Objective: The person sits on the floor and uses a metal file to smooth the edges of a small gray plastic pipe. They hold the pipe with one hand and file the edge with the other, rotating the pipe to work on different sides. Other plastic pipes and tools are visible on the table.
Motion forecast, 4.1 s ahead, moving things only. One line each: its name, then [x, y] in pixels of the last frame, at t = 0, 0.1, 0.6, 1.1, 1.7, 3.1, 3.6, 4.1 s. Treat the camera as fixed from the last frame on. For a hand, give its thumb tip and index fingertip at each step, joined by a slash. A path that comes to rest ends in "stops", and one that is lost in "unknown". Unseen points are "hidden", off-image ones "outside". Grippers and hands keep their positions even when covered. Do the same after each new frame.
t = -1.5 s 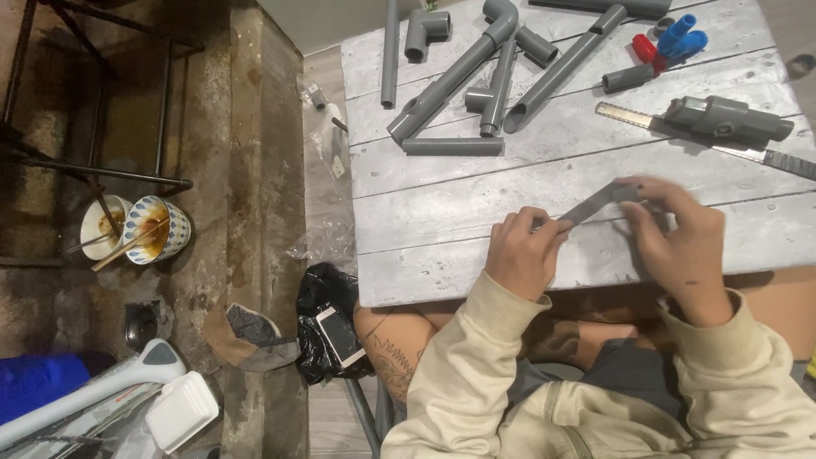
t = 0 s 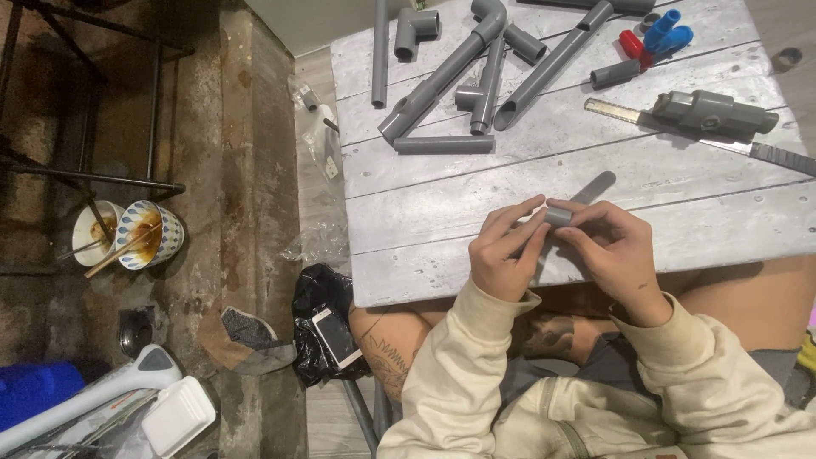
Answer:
left hand: [548, 221]/[550, 206] [548, 222]/[550, 209] [549, 225]/[544, 223] [547, 230]/[533, 220] [537, 237]/[529, 216] [543, 232]/[526, 227] [543, 227]/[527, 222] [540, 226]/[537, 228]
right hand: [555, 232]/[562, 225] [552, 233]/[561, 227] [551, 234]/[561, 228] [554, 234]/[564, 231] [548, 238]/[559, 237] [549, 231]/[562, 226] [552, 232]/[557, 208] [564, 234]/[559, 210]

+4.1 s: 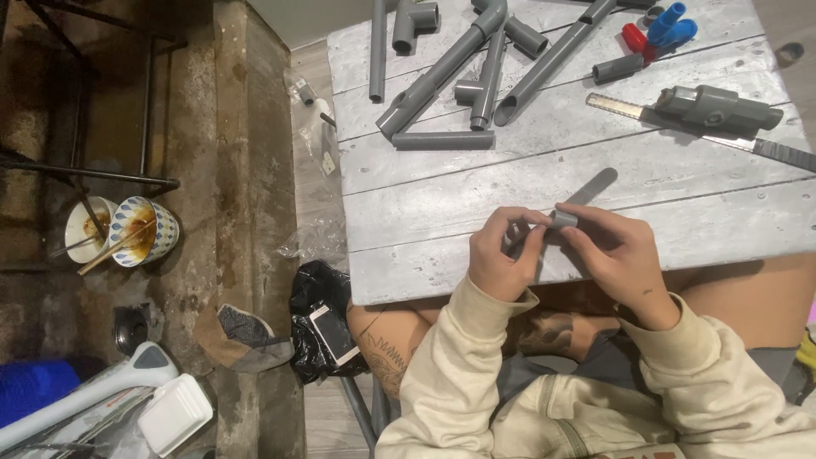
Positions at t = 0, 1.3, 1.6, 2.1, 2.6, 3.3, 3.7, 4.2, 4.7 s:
short gray plastic pipe piece: [564, 219] [591, 210] [591, 207] [593, 218] [584, 225] [578, 212] [576, 210] [582, 206] [591, 200]
left hand: [542, 222]/[539, 225] [555, 238]/[556, 223] [557, 239]/[556, 221] [576, 256]/[575, 211] [573, 263]/[576, 222] [559, 236]/[551, 210] stops
right hand: [566, 231]/[561, 206] [589, 225]/[592, 195] [593, 224]/[592, 194] [600, 235]/[602, 206] [591, 242]/[596, 219] [584, 226]/[582, 202] [576, 223]/[577, 200] [581, 215]/[581, 195] [590, 207]/[592, 188]

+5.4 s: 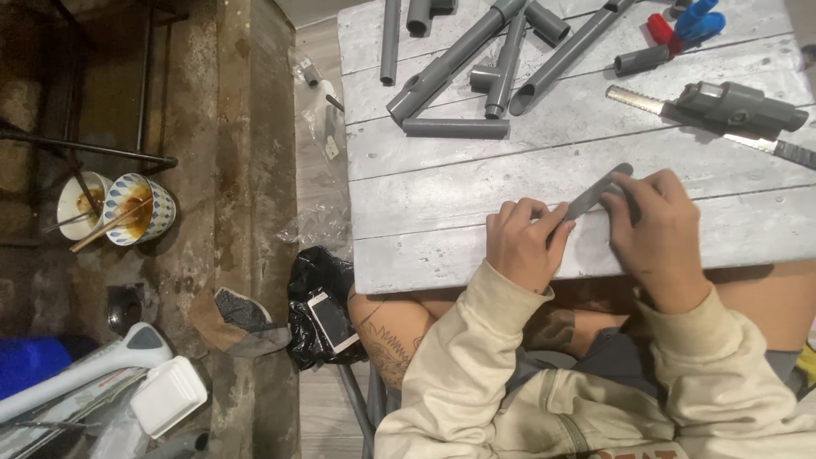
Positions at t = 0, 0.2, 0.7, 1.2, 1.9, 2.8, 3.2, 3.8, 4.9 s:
short gray plastic pipe piece: [615, 189] [592, 204] [620, 182] [611, 186] [624, 176] [593, 201] [598, 196] [589, 201] [620, 178]
right hand: [612, 197]/[615, 176] [589, 212]/[590, 190] [615, 187]/[620, 166] [607, 194]/[610, 174] [618, 183]/[623, 162] [590, 208]/[594, 187] [596, 202]/[598, 182] [586, 207]/[591, 189] [615, 186]/[619, 167]

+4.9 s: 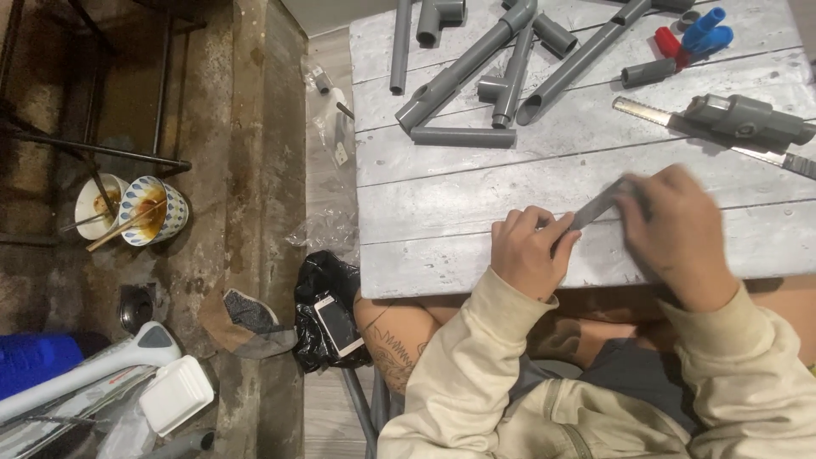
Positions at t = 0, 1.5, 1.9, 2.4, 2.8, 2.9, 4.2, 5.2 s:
short gray plastic pipe piece: [627, 189] [651, 189] [640, 187] [639, 185] [646, 181] [646, 184] [635, 187] [650, 180]
right hand: [622, 196]/[626, 177] [649, 205]/[642, 179] [643, 208]/[629, 181] [635, 205]/[628, 179] [642, 203]/[637, 177] [640, 204]/[635, 179] [632, 209]/[624, 183] [647, 199]/[644, 173]

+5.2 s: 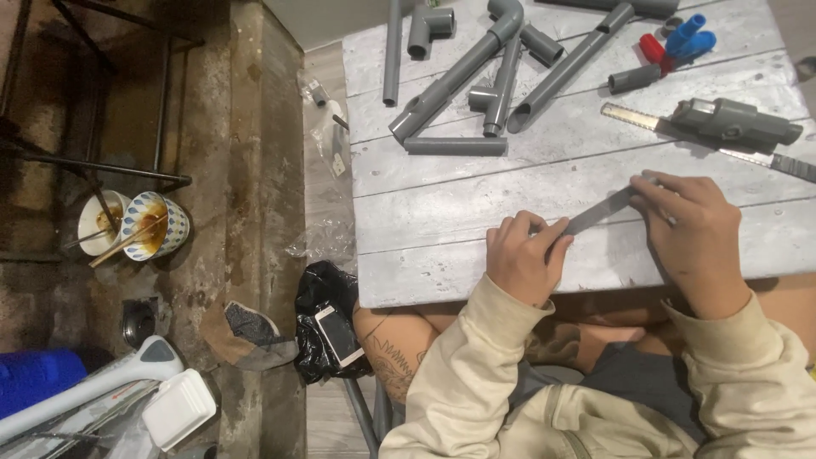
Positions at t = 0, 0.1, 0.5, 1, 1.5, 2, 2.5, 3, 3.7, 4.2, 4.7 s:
short gray plastic pipe piece: [644, 185] [625, 200] [623, 203] [620, 202] [631, 190] [632, 191] [620, 197] [606, 206] [622, 196] [601, 205] [614, 203]
right hand: [642, 204]/[638, 179] [620, 210]/[614, 194] [619, 217]/[612, 195] [618, 216]/[608, 195] [626, 211]/[620, 182] [626, 207]/[620, 183] [614, 204]/[611, 189] [605, 220]/[599, 200] [616, 205]/[612, 189] [603, 221]/[592, 202] [616, 215]/[608, 196]

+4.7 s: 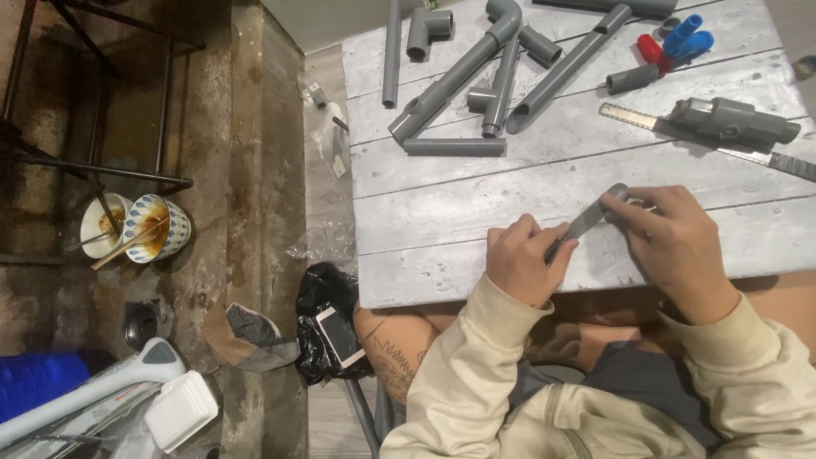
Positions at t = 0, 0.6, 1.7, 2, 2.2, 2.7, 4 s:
short gray plastic pipe piece: [615, 204] [661, 181] [597, 216] [588, 211] [588, 211] [589, 210] [638, 188]
left hand: [573, 244]/[567, 228] [573, 244]/[567, 227] [591, 257]/[581, 215] [587, 269]/[578, 208] [586, 271]/[577, 211] [579, 264]/[577, 213] [569, 246]/[573, 235]
right hand: [616, 216]/[609, 198] [670, 191]/[665, 167] [596, 232]/[603, 206] [586, 227]/[593, 199] [585, 229]/[594, 200] [584, 229]/[591, 200] [633, 206]/[620, 176]

